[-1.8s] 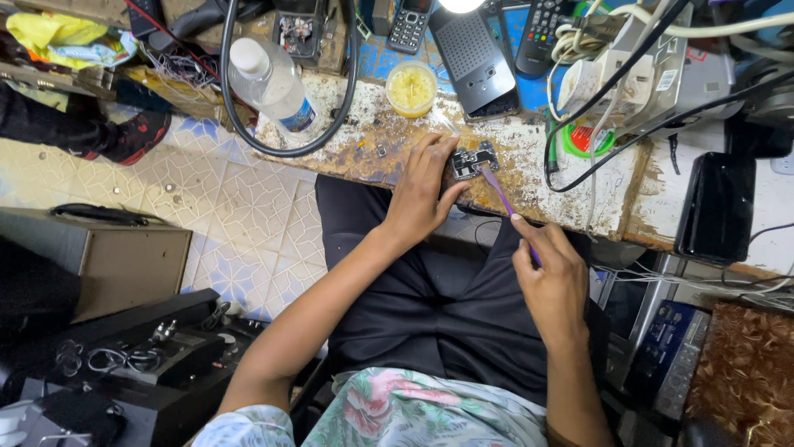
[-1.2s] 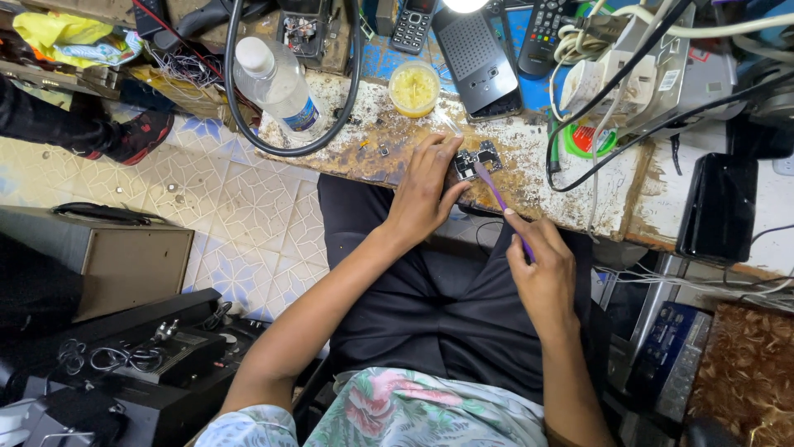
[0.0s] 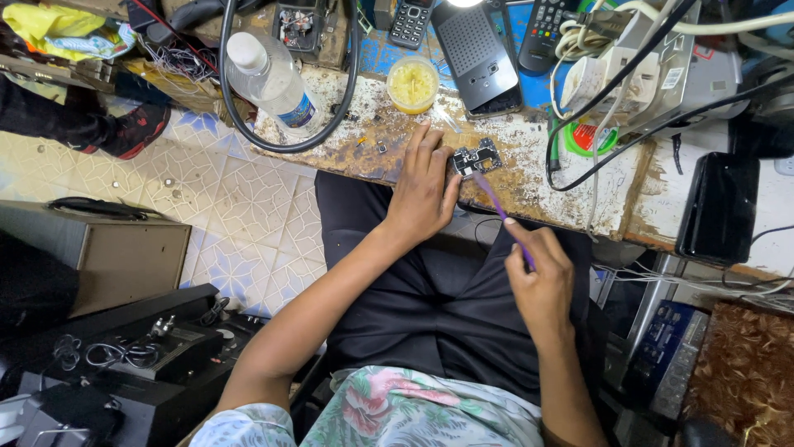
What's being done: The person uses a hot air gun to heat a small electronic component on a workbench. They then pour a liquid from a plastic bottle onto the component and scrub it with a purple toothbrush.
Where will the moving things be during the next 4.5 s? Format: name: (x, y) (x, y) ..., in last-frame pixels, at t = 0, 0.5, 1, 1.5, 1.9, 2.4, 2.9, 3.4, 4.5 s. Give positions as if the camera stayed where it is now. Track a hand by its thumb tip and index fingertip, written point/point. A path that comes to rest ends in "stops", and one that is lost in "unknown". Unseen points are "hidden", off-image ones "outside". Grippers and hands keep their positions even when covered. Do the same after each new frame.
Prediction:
purple toothbrush: (505, 219) (510, 218) (508, 217) (501, 218) (509, 215) (523, 210) (520, 211) (508, 216) (503, 192)
right hand: (518, 247)/(505, 222) (524, 247)/(512, 222) (518, 248)/(507, 222) (519, 250)/(506, 225) (522, 246)/(510, 220) (531, 246)/(519, 219) (530, 243)/(520, 216) (523, 245)/(512, 218) (516, 222)/(503, 197)

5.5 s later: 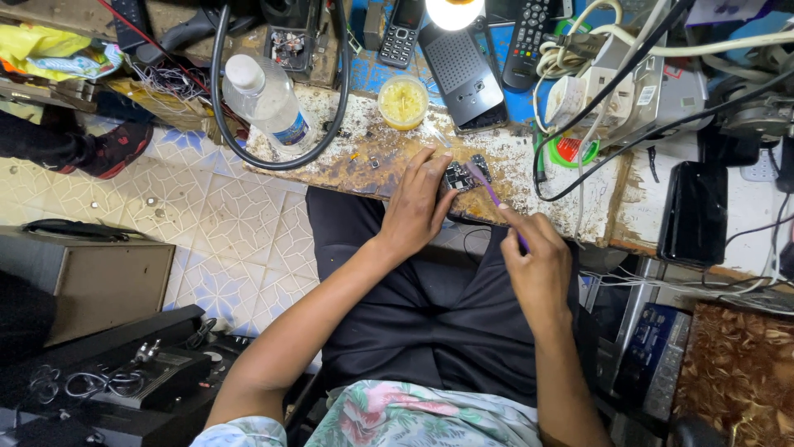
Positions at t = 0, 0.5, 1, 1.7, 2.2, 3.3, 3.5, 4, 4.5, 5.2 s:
clear plastic bottle with white cap: (267, 102) (267, 102) (267, 102) (317, 120) (386, 153) (393, 150) (391, 154) (397, 159) (402, 160) (387, 161)
left hand: (457, 191)/(451, 157) (452, 196)/(450, 162) (317, 154)/(223, 139) (327, 144)/(284, 100) (361, 168)/(390, 135) (362, 162)/(402, 139) (363, 161)/(401, 145) (371, 162)/(406, 150) (379, 166)/(411, 150) (367, 165)/(399, 152)

